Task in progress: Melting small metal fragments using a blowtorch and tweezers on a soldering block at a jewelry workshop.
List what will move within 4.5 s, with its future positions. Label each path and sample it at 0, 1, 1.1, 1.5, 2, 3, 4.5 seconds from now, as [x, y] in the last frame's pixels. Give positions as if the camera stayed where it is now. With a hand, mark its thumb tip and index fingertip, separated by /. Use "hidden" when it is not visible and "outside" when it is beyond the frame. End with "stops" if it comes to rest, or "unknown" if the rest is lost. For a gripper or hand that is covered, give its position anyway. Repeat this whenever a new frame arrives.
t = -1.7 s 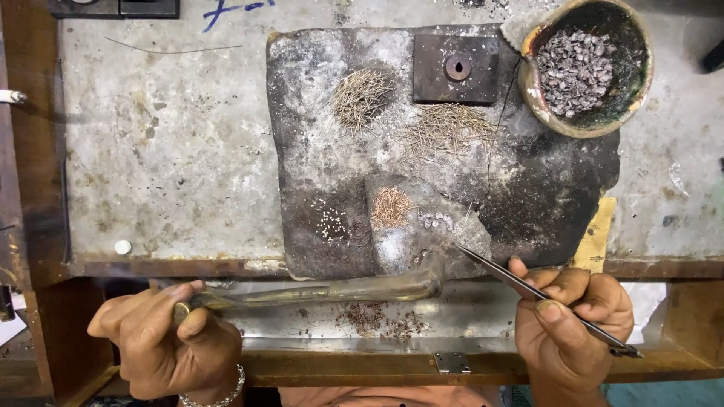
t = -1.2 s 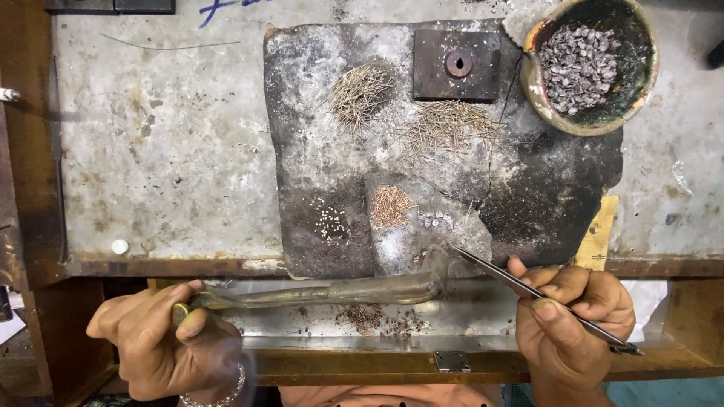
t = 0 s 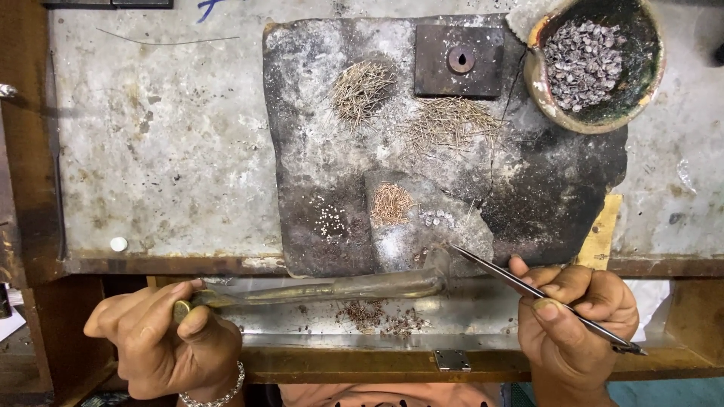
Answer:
brass blowtorch: [311, 292] [317, 290] [317, 290] [312, 290] [301, 286] [274, 274] [296, 281]
long steel tweezers: [545, 298] [547, 298] [547, 298] [546, 297] [546, 297] [630, 357] [564, 282]
left hand: [186, 315]/[188, 292] [186, 304]/[194, 292] [185, 306]/[190, 293] [184, 311]/[186, 292] [173, 315]/[170, 297] [144, 318]/[146, 300] [177, 309]/[172, 289]
right hand: [542, 308]/[581, 316] [544, 310]/[583, 316] [543, 307]/[583, 316] [544, 308]/[583, 315] [542, 309]/[583, 315] [596, 364]/[636, 344] [580, 311]/[615, 305]

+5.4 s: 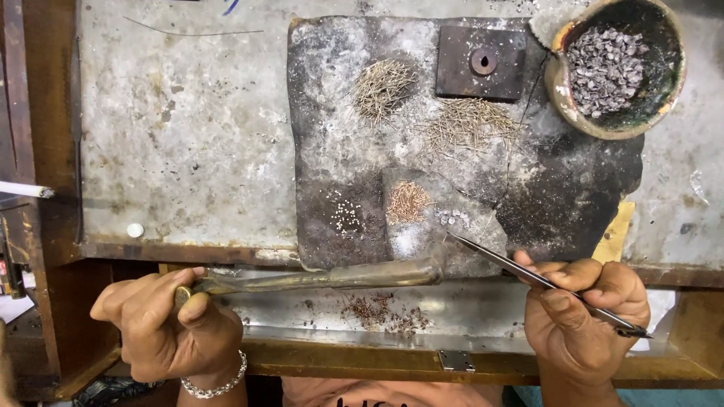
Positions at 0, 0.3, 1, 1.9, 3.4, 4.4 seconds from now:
brass blowtorch: [313, 279] [312, 284] [314, 281] [307, 278] [302, 266] [285, 258]
long steel tweezers: [546, 284] [546, 284] [548, 285] [547, 285] [548, 280] [489, 357]
left hand: [192, 302]/[189, 282] [185, 305]/[185, 283] [190, 301]/[190, 282] [184, 302]/[176, 280] [175, 298]/[174, 279] [158, 309]/[153, 284]
right hand: [560, 302]/[591, 300] [567, 307]/[593, 301] [562, 301]/[591, 302] [561, 300]/[590, 300] [560, 297]/[593, 296] [468, 364]/[496, 360]

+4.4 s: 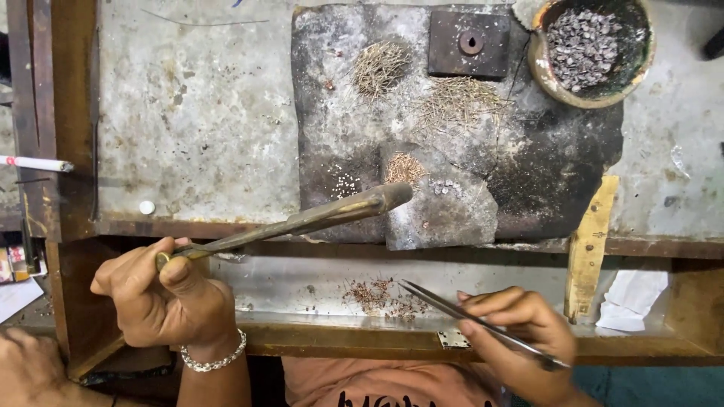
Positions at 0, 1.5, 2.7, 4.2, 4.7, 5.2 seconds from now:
brass blowtorch: [288, 226] [293, 231] [294, 230] [309, 251] stops
long steel tweezers: [483, 323] [592, 238] [619, 240] [532, 262] stops
left hand: [171, 265]/[165, 247] [177, 260]/[173, 247] [177, 253]/[172, 244] [190, 262]/[188, 248] [197, 260]/[194, 248] [193, 262]/[194, 249]
right hand: [463, 331]/[490, 325] [591, 239]/[638, 244] [626, 253]/[674, 241] [543, 272]/[568, 276] stops

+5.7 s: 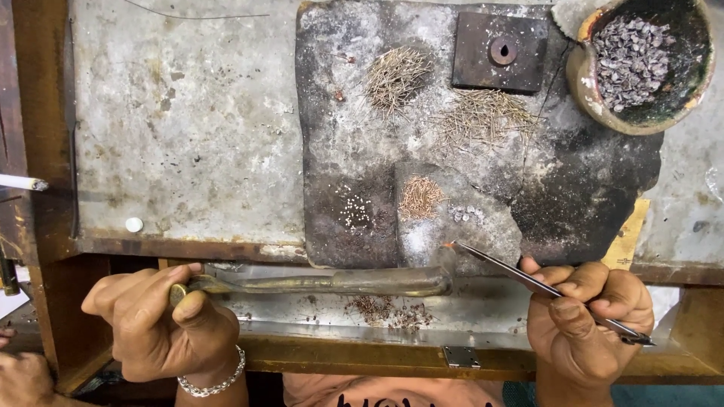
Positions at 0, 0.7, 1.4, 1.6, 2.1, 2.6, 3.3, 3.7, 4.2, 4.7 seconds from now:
brass blowtorch: [317, 284] [301, 276] [268, 247] [240, 241] [202, 227] [217, 243] [266, 247] [289, 265] [324, 276] [321, 278]
long steel tweezers: [552, 293] [552, 292] [490, 350] [480, 335] [458, 350] [508, 387] [570, 324] [567, 345] [544, 340] [540, 341]
left hand: [185, 300]/[185, 278] [173, 301]/[167, 279] [133, 302]/[137, 280] [104, 307]/[109, 288] [69, 321]/[81, 298] [75, 322]/[85, 297] [126, 307]/[127, 286] [159, 304]/[150, 284] [195, 293]/[190, 273] [197, 299]/[190, 278]
right hand: [566, 306]/[594, 314] [565, 306]/[594, 312] [469, 351]/[501, 360] [456, 337]/[478, 335] [442, 355]/[451, 350] [484, 388]/[519, 399] [547, 324]/[618, 327] [554, 344]/[620, 360] [527, 351]/[595, 355] [521, 353]/[590, 350]

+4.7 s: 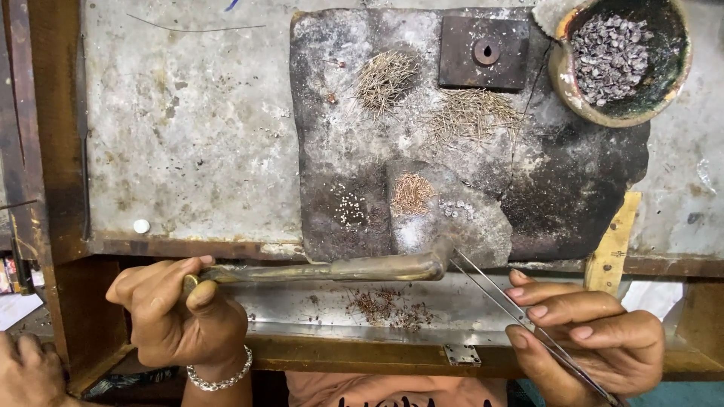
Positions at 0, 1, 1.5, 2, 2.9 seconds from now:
long steel tweezers: [534, 329] [535, 324] [534, 332] [536, 328] [542, 306]
left hand: [201, 290]/[195, 272] [197, 291]/[189, 276] [197, 293]/[190, 277] [186, 291]/[180, 275] [189, 289]/[183, 274]
right hand: [516, 342]/[581, 336] [528, 340]/[594, 339] [524, 345]/[588, 342] [539, 350]/[597, 347] [531, 315]/[590, 324]

